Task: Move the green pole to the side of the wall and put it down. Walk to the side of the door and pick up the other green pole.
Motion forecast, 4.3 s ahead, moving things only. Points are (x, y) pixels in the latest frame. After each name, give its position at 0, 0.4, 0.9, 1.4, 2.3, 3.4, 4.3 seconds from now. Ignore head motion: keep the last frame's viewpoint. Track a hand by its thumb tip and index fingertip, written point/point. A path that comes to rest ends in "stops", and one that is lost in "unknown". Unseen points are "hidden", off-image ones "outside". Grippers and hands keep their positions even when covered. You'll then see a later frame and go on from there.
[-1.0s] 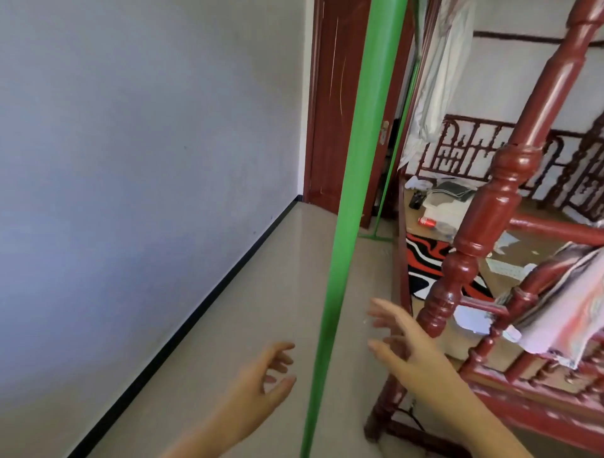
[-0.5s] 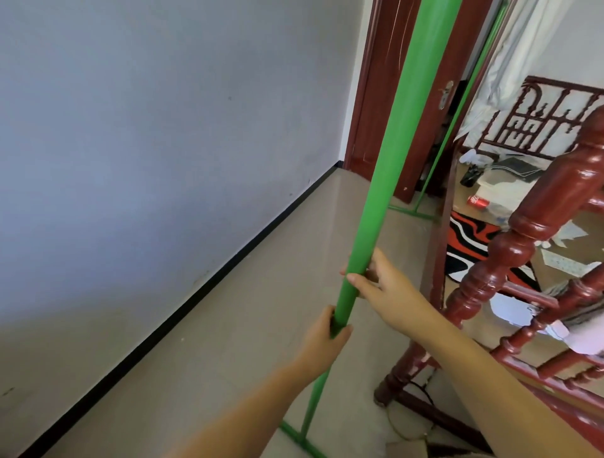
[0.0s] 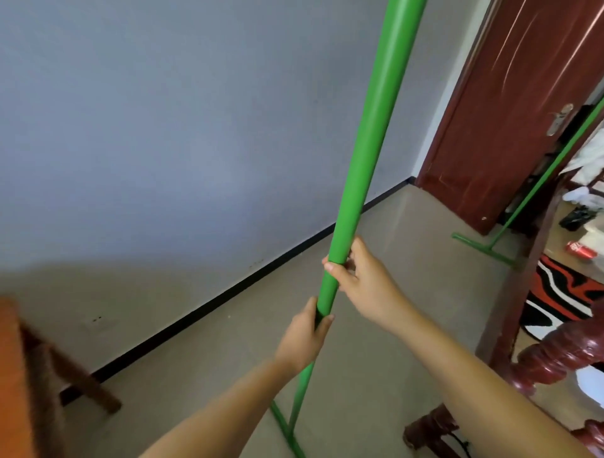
green pole with T-shaped base: (342, 241) (239, 212) (138, 187) (67, 181) (59, 174) (130, 230) hidden
left hand: (333, 314)/(324, 314) (250, 278)/(244, 280) (165, 247)/(162, 247) (107, 237)/(107, 236) (96, 227)/(94, 228) (232, 307)/(233, 279) (396, 209)/(402, 194)
right hand: (324, 262)/(332, 254) (224, 220)/(238, 215) (122, 187)/(135, 181) (51, 178)/(66, 173) (43, 177)/(60, 168) (313, 309)/(326, 291) (451, 237)/(466, 227)

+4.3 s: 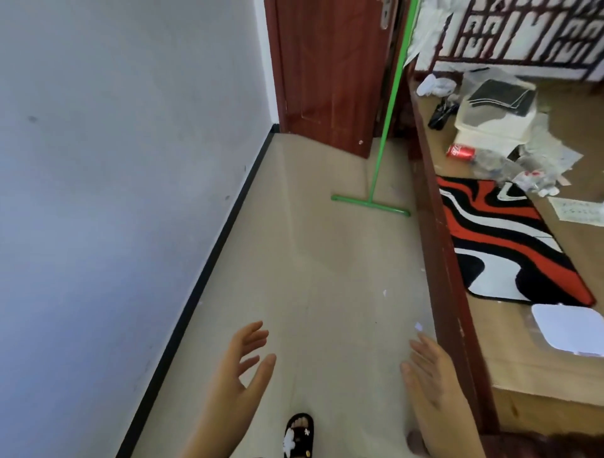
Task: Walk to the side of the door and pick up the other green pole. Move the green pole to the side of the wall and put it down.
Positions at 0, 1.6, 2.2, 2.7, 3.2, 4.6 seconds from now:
green pole with T-shaped base: (391, 106) (391, 106) (396, 3) (329, 6) (307, 10) (243, 7)
left hand: (273, 357)/(268, 326) (389, 42)/(389, 30) (397, 30)/(396, 31) (337, 29)/(334, 31) (312, 28)/(314, 20) (256, 30)/(250, 34)
right hand: (398, 373)/(410, 336) (433, 34)/(437, 25) (394, 2)/(391, 2) (330, 3)/(330, 5) (312, 5)/(307, 6) (258, 2)/(251, 2)

